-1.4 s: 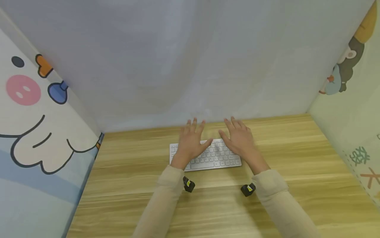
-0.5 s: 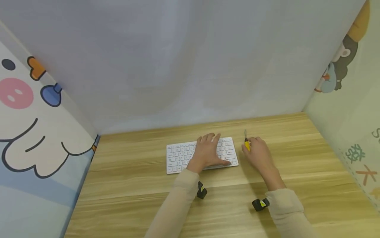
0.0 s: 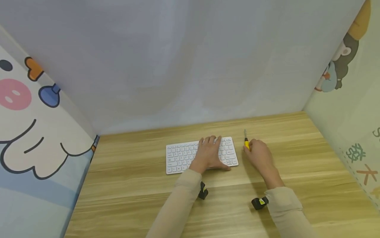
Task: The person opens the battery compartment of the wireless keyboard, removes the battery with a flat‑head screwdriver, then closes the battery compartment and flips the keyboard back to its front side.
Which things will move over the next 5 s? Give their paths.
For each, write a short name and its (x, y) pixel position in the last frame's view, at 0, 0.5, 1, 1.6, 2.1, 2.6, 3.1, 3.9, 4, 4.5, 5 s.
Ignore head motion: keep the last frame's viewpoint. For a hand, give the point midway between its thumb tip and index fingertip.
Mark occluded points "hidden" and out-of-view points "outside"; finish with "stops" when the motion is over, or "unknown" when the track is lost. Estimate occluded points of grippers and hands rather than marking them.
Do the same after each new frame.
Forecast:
white wireless keyboard: (201, 155) (201, 156) (201, 154) (202, 149) (204, 144) (202, 139) (197, 136) (193, 136) stops
left hand: (221, 150) (222, 149) (222, 143) (223, 138) (220, 130) (212, 125) (203, 121) (190, 120) (188, 120) (184, 119) (185, 117)
right hand: (242, 144) (243, 146) (243, 145) (243, 145) (243, 146) (244, 146) (244, 146) (244, 145) (244, 144) (241, 139) (216, 143)

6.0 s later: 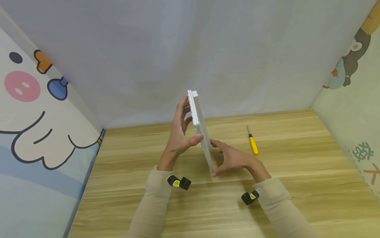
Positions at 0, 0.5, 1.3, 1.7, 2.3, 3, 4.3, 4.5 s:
white wireless keyboard: (202, 132) (201, 133) (198, 131) (197, 133) (196, 137) (196, 144) (197, 152) (196, 152)
left hand: (193, 112) (188, 113) (175, 112) (171, 119) (165, 131) (165, 142) (167, 153) (167, 152)
right hand: (206, 154) (208, 154) (215, 148) (219, 145) (221, 143) (221, 144) (218, 147) (218, 147)

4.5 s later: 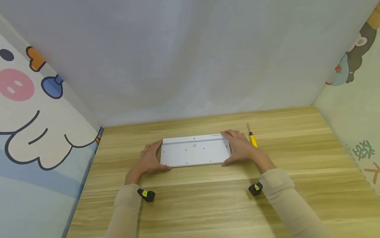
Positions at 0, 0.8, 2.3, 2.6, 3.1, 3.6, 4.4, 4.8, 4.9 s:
left hand: (166, 151) (165, 148) (193, 137) stops
right hand: (217, 146) (216, 145) (209, 135) stops

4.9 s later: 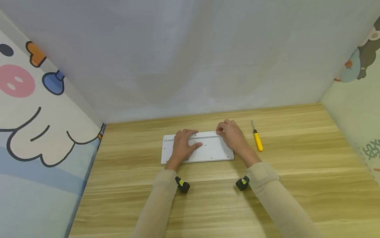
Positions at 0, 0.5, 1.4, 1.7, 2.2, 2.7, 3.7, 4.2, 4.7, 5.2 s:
right hand: (213, 132) (213, 131) (217, 126) (219, 124) (221, 125) (221, 126) (222, 126) (226, 126) (233, 127) (244, 129)

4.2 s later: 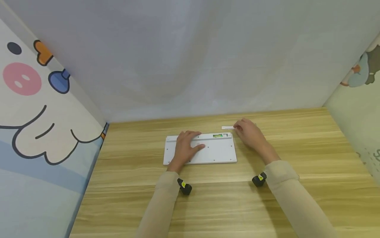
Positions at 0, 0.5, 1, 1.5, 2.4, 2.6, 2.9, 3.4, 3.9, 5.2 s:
yellow-handled screwdriver: (259, 137) (259, 137) (259, 137) (260, 137) (258, 136) (257, 136) (254, 133) (249, 131) (242, 130) (233, 131)
right hand: (230, 128) (237, 129) (248, 131) (252, 134) (252, 135) (250, 135) (249, 134) (244, 132) (238, 131) (228, 134)

